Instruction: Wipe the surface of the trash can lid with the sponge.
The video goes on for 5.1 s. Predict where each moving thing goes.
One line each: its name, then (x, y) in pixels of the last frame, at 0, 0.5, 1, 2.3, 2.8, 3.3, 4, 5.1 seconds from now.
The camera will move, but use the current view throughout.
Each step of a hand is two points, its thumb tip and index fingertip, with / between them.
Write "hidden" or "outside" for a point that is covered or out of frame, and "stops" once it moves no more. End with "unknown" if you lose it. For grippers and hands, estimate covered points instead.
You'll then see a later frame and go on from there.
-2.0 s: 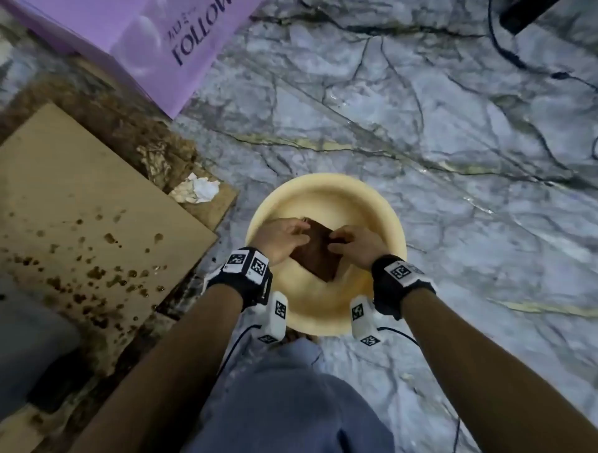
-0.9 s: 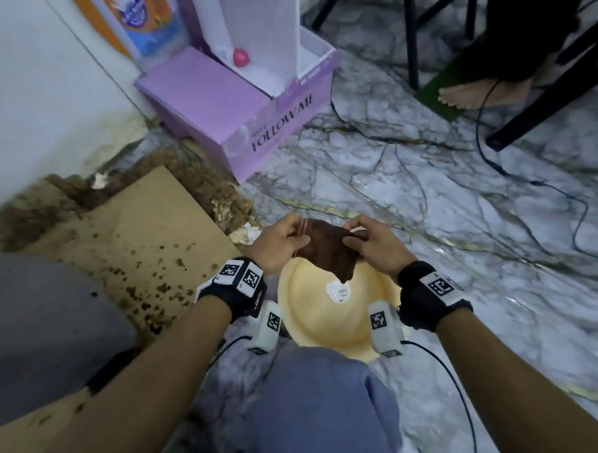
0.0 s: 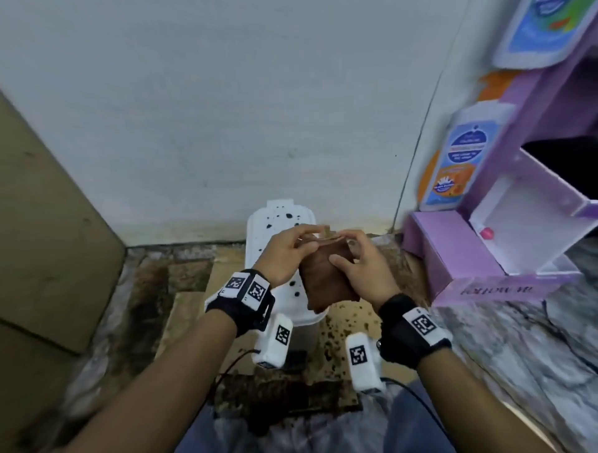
brown cloth sponge: (326, 274) (295, 284) (290, 266) (295, 258) (296, 282) (297, 272) (298, 277) (297, 271)
gray trash can with white lid: (283, 263) (283, 263) (282, 267) (284, 268) (284, 270) (285, 286) (288, 290) (288, 284)
left hand: (314, 244)/(323, 232) (242, 261)/(239, 252) (264, 268)/(249, 254) (265, 268)/(250, 256) (262, 276)/(248, 260) (265, 305)/(247, 281) (256, 265)/(248, 250) (256, 258)/(248, 245)
right hand: (331, 256)/(335, 235) (296, 274)/(299, 257) (288, 269)/(290, 246) (290, 263)/(295, 239) (293, 290)/(298, 263) (294, 282)/(299, 252) (296, 288)/(301, 256) (292, 284)/(295, 253)

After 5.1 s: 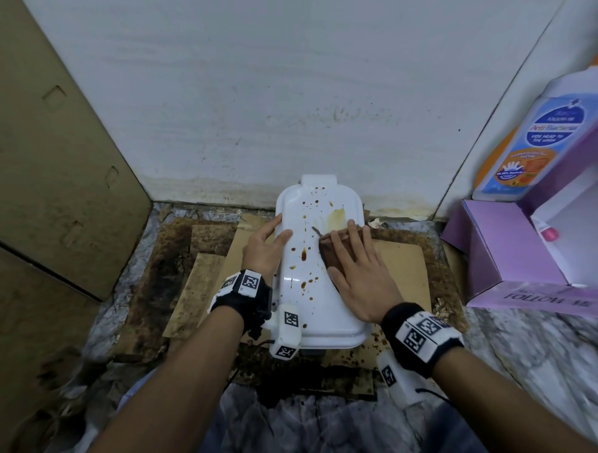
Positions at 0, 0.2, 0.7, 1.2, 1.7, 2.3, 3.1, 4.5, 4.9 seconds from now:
brown cloth sponge: (335, 250) (336, 244) (334, 234) (331, 202) (329, 200) (318, 200) (310, 189) (299, 229) (314, 247)
gray trash can with white lid: (320, 262) (321, 264) (321, 262) (322, 264) (323, 267) (323, 270) (323, 270) (320, 265) (318, 250)
left hand: (289, 229)/(281, 214) (294, 228)/(285, 215) (287, 228)/(280, 213) (286, 230)/(280, 214) (286, 233)/(281, 216) (287, 236)/(282, 219) (285, 237)/(280, 220) (287, 232)/(282, 219) (291, 215)/(283, 205)
right hand: (329, 266)/(335, 230) (330, 257)/(335, 223) (329, 249)/(334, 215) (327, 215)/(330, 185) (326, 212)/(328, 183) (317, 210)/(315, 181) (309, 200)/(306, 174) (301, 245)/(292, 214) (319, 266)/(311, 233)

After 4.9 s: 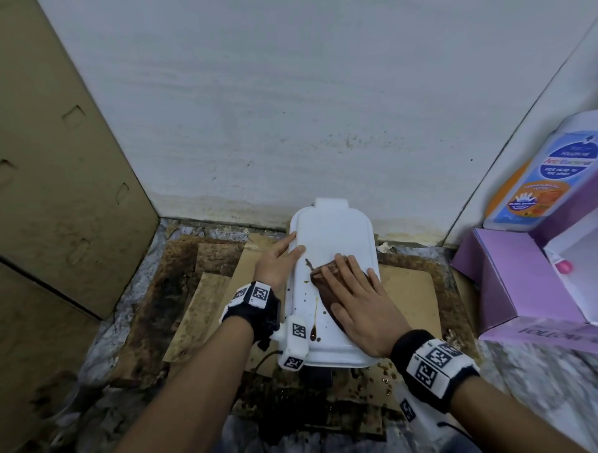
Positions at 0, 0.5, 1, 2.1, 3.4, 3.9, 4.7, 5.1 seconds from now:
brown cloth sponge: (329, 281) (327, 279) (320, 270) (309, 316) (299, 299) (300, 308) (306, 291) (305, 280)
gray trash can with white lid: (332, 283) (330, 284) (331, 283) (333, 288) (334, 285) (333, 286) (331, 283) (334, 299)
left hand: (305, 245)/(296, 233) (285, 309)/(287, 291) (287, 308)/(287, 287) (284, 313)/(293, 299) (280, 311)/(291, 304) (278, 306)/(288, 299) (295, 291)/(291, 278) (299, 325)/(290, 303)
right hand: (335, 303)/(326, 265) (331, 295)/(324, 258) (317, 289)/(316, 256) (311, 349)/(300, 301) (294, 323)/(291, 284) (297, 339)/(290, 297) (305, 306)/(298, 272) (304, 298)/(297, 260)

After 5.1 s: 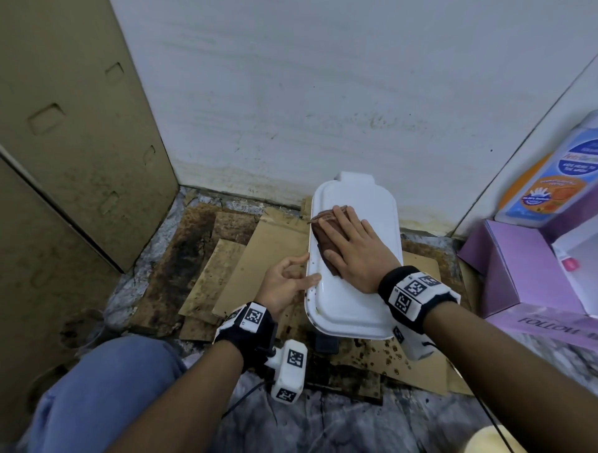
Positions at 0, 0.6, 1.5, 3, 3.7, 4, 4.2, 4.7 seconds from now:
brown cloth sponge: (329, 235) (328, 251) (332, 233) (325, 211) (323, 215) (316, 234) (318, 237) (313, 243)
gray trash can with white lid: (354, 256) (356, 265) (358, 273) (359, 276) (358, 275) (355, 265) (357, 261) (353, 248)
left hand: (319, 277)/(311, 259) (329, 284)/(314, 254) (332, 299)/(312, 250) (329, 304)/(312, 256) (329, 301)/(312, 253) (333, 281)/(317, 245) (333, 274)/(319, 244) (302, 282)/(310, 268)
right hand: (329, 249)/(322, 218) (329, 271)/(321, 237) (332, 254)/(325, 222) (320, 232)/(315, 204) (324, 233)/(317, 215) (316, 256)/(308, 236) (321, 253)/(309, 236) (311, 258)/(303, 244)

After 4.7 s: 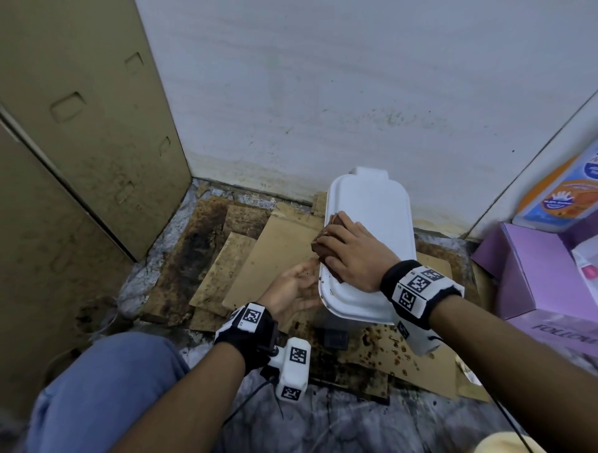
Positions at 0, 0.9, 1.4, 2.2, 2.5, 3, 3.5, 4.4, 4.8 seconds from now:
brown cloth sponge: (328, 240) (327, 269) (327, 268) (326, 256) (335, 251) (330, 251) (371, 261) (352, 267) (345, 233)
gray trash can with white lid: (368, 247) (368, 243) (370, 242) (373, 239) (374, 242) (371, 242) (369, 242) (367, 236) (365, 235)
left hand: (314, 279)/(323, 265) (305, 281)/(323, 262) (307, 269)/(318, 266) (303, 263)/(326, 268) (308, 261)/(331, 272) (314, 261)/(325, 262) (329, 256)/(329, 254) (329, 247)/(332, 250) (329, 242)/(331, 244)
right hand: (325, 255)/(317, 241) (328, 288)/(324, 265) (327, 292)/(326, 261) (321, 274)/(322, 245) (335, 254)/(330, 229) (327, 265)/(328, 235) (373, 269)/(375, 236) (344, 286)/(360, 248) (334, 253)/(353, 220)

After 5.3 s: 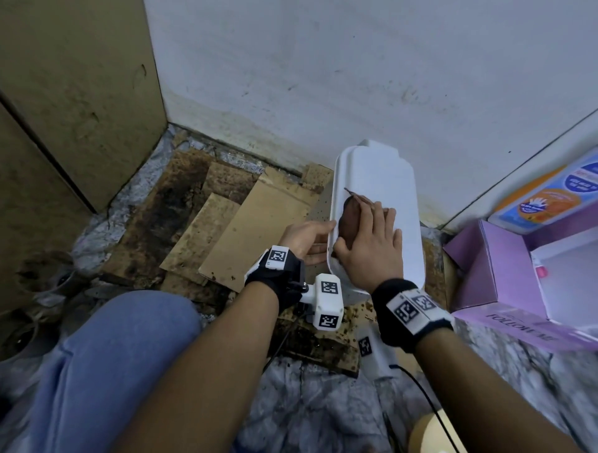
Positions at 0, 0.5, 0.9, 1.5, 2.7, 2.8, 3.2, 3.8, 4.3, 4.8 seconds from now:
brown cloth sponge: (354, 219) (348, 247) (340, 235) (339, 224) (349, 240) (344, 230) (345, 227) (347, 221) (362, 241) (358, 243)
left hand: (336, 223)/(334, 230) (332, 220)/(330, 230) (325, 217)/(333, 232) (317, 216)/(335, 235) (314, 212)/(334, 230) (312, 211)/(334, 231) (317, 211)/(334, 232) (331, 225)/(335, 224) (334, 227)/(334, 227) (338, 223)/(332, 221)
right hand: (340, 237)/(364, 203) (335, 268)/(357, 229) (329, 256)/(351, 218) (330, 246)/(349, 205) (332, 267)/(352, 223) (328, 254)/(347, 211) (336, 244)/(352, 203) (334, 238)/(354, 209) (348, 256)/(373, 221) (343, 260)/(366, 221)

